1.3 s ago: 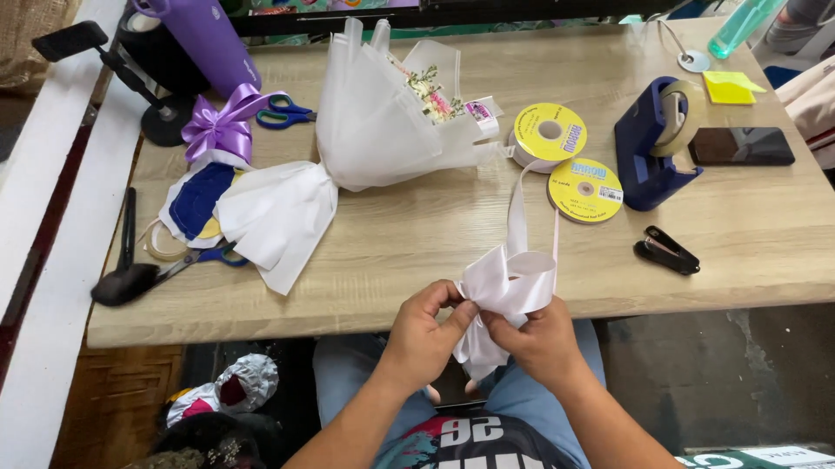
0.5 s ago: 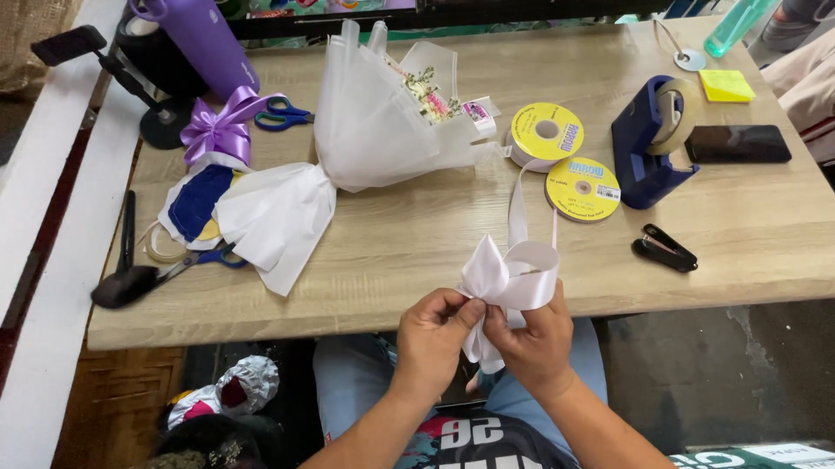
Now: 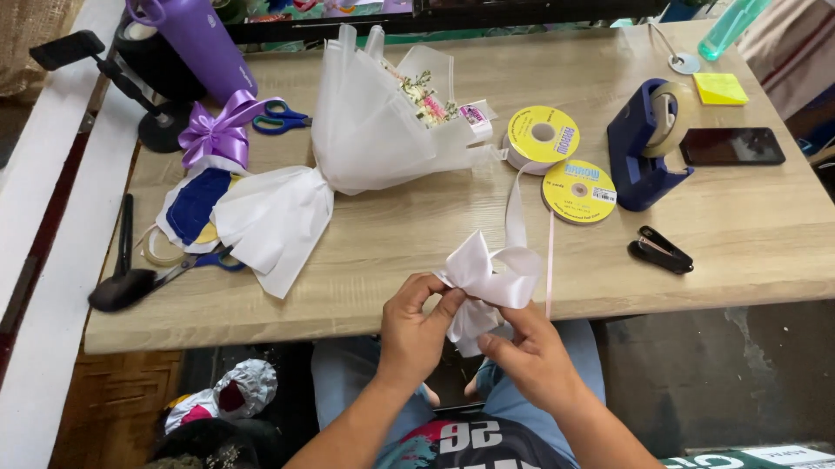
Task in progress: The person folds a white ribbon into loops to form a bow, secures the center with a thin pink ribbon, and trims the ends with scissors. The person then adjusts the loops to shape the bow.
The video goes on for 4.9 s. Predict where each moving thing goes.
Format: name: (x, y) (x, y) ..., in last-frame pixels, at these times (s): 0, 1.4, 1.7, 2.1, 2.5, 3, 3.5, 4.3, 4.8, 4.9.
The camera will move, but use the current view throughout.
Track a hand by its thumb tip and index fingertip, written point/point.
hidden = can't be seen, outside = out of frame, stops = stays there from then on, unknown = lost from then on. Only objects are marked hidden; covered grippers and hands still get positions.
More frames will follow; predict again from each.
white satin ribbon bow: (483, 287) (479, 307) (469, 306) (489, 302) (470, 279) (459, 275) (475, 276) (455, 274) (410, 259) (406, 256)
left hand: (460, 291)/(457, 295) (451, 309)/(454, 308) (445, 299)/(446, 298) (460, 307)/(458, 305) (441, 274)/(449, 266) (429, 271)/(430, 274) (443, 262)/(452, 260) (421, 269)/(418, 273) (384, 253)/(385, 259) (381, 247)/(377, 257)
right hand: (482, 337)/(474, 293) (581, 296)/(498, 302) (510, 300)/(508, 307) (521, 312)/(539, 322) (506, 316)/(473, 302) (483, 325)/(490, 327) (461, 364)/(456, 320) (520, 372)/(556, 367) (530, 328)/(528, 331) (523, 324)/(519, 319)

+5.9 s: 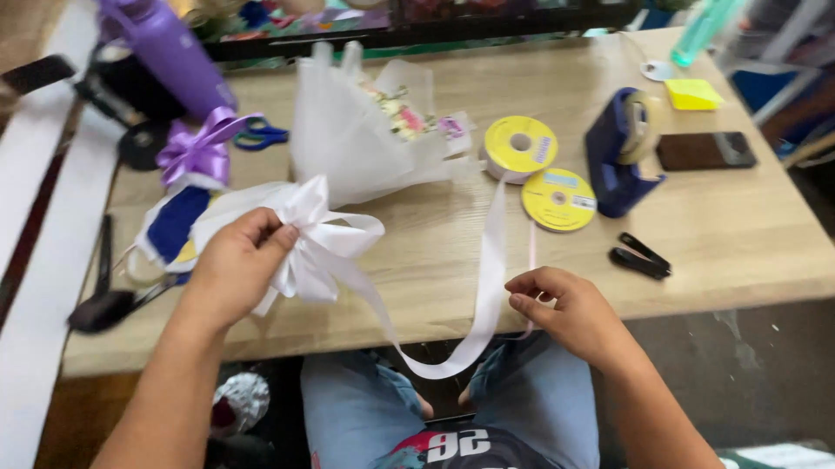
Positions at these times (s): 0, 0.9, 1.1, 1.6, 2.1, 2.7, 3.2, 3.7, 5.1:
white satin ribbon bow: (316, 244) (336, 346) (338, 357) (342, 347) (352, 351) (337, 316) (322, 319) (351, 281) (297, 256)
blue-handled scissors with green inserts: (262, 134) (262, 134) (262, 134) (259, 157) (222, 126) (580, 290) (557, 245) (562, 238) (355, 377)
left hand: (289, 234)/(291, 239) (310, 343)/(319, 329) (313, 361)/(320, 352) (320, 360)/(326, 354) (325, 359)/(330, 341) (310, 310)/(319, 306) (289, 315)/(300, 307) (321, 277)/(315, 289) (268, 233)/(254, 256)
right hand: (511, 300)/(511, 287) (257, 180)/(247, 161) (239, 149)/(241, 135) (267, 167)/(247, 153) (231, 137)/(187, 124) (584, 300)/(580, 285) (587, 271)/(563, 238) (552, 271)/(590, 279) (365, 426)/(344, 424)

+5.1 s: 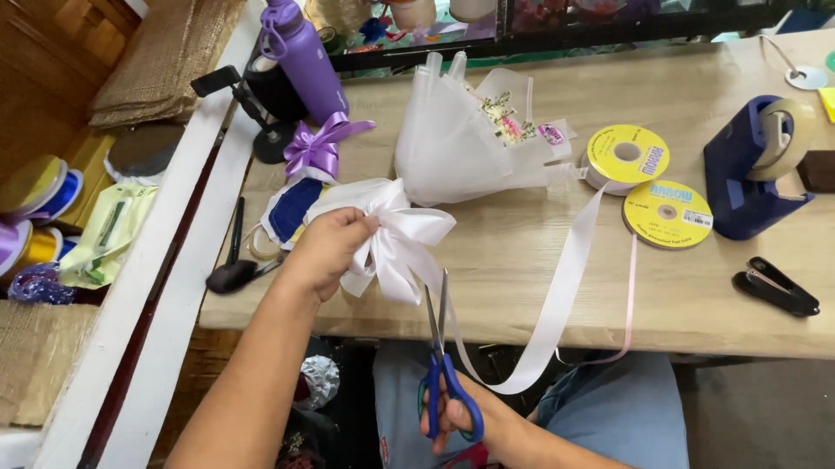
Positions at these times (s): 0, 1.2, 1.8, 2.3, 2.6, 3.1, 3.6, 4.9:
white satin ribbon bow: (398, 242) (385, 301) (382, 301) (390, 303) (422, 297) (438, 314) (437, 328) (485, 324)
blue-handled scissors with green inserts: (441, 361) (460, 351) (468, 355) (677, 273) (699, 257) stops
thin pink ribbon: (631, 297) (631, 297) (631, 297) (631, 297) (631, 297) (631, 297) (665, 334) (666, 321)
left hand: (376, 219)/(363, 237) (361, 298)/(366, 291) (356, 295)/(363, 289) (366, 300)/(371, 292) (399, 292)/(406, 282) (412, 309)/(417, 303) (410, 313)/(426, 296) (465, 300)/(483, 288)
right hand: (452, 405)/(426, 404) (466, 390)/(449, 392) (468, 393)/(479, 405) (697, 313)/(706, 315) (713, 298)/(734, 290) (563, 405)/(559, 386) (589, 420)/(583, 425) (499, 338)/(486, 299)

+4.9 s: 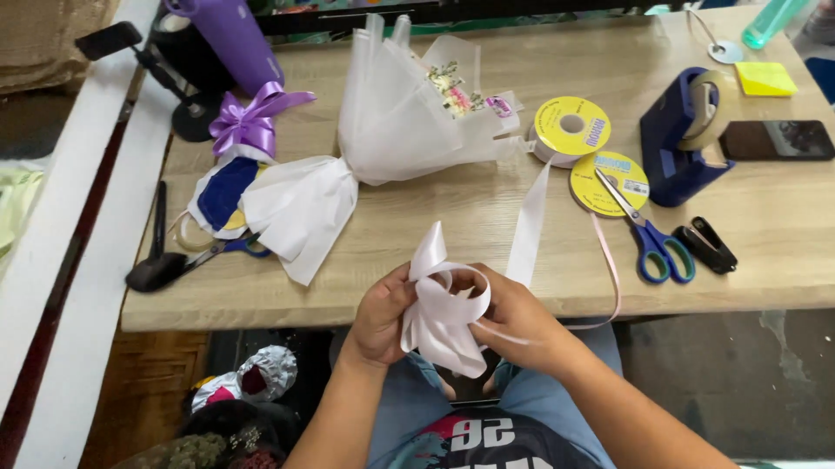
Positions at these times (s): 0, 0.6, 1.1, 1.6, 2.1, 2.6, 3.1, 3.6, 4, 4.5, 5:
white satin ribbon bow: (441, 305) (459, 273) (479, 276) (481, 279) (475, 273) (481, 271) (493, 286) (507, 312) (513, 309) (506, 309) (504, 302)
thin pink ribbon: (616, 293) (589, 285) (593, 294) (596, 296) (594, 297) (595, 298) (564, 322) (508, 348) (503, 334) (503, 345) (499, 334)
left hand: (419, 282)/(437, 268) (428, 270)/(432, 270) (456, 279)/(456, 287) (454, 273)/(459, 276) (452, 274)/(455, 279) (456, 272)/(460, 280) (470, 286)/(462, 288) (490, 315)/(476, 311) (508, 311)/(497, 302) (505, 303)/(497, 296) (503, 301)/(496, 294)
right hand: (455, 319)/(441, 279) (521, 341)/(524, 349) (481, 292)/(480, 289) (499, 284)/(498, 282) (488, 283)/(501, 287) (482, 285)/(491, 291) (552, 276)/(556, 240) (489, 286)/(488, 273) (508, 283)/(513, 290) (511, 282)/(494, 283) (497, 294)/(496, 286)

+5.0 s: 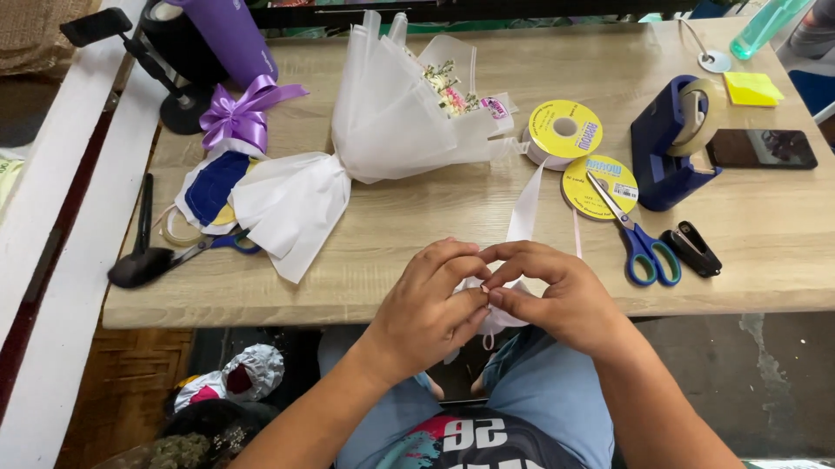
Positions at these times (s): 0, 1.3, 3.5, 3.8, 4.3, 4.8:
white satin ribbon bow: (496, 305) (388, 223) hidden (464, 202) (449, 214) (443, 218)
thin pink ribbon: (489, 336) (436, 290) (521, 218) (439, 230) (441, 278) (444, 275)
left hand: (495, 303)/(487, 296) (362, 227)/(361, 235) (425, 235)/(426, 245) (434, 203)/(429, 208) (418, 219)/(418, 221) (416, 225)/(414, 225)
right hand: (489, 297)/(488, 288) (565, 344)/(559, 345) unknown

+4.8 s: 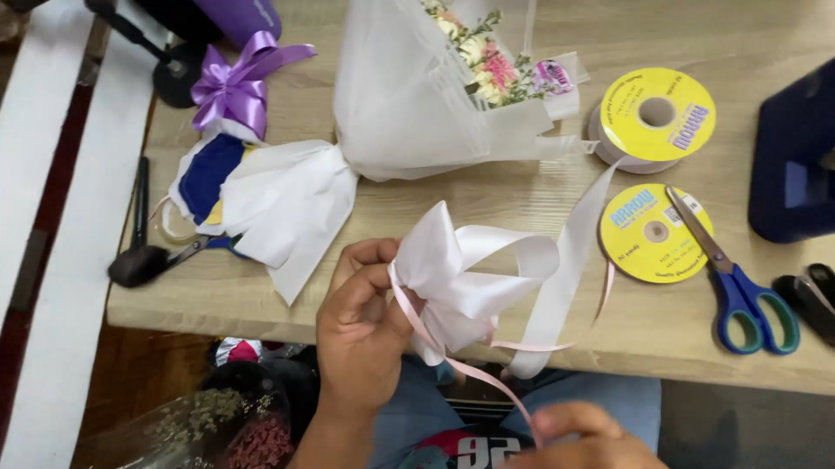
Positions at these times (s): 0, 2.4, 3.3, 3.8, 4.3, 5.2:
white satin ribbon bow: (457, 280) (530, 292) (465, 288) (498, 291) (500, 303) (506, 285)
thin pink ribbon: (450, 362) (575, 226) (493, 340) (503, 359) (496, 368) (514, 366)
left hand: (417, 291)/(417, 285) (455, 290)/(448, 313) (430, 303)/(427, 295) (458, 307)/(458, 304) (454, 311)/(458, 309) (472, 297)/(470, 300)
right hand: outside (779, 249)/(666, 245) (520, 306)/(513, 302) (516, 277)/(521, 234) (522, 276)/(506, 271) (497, 274)/(488, 268)

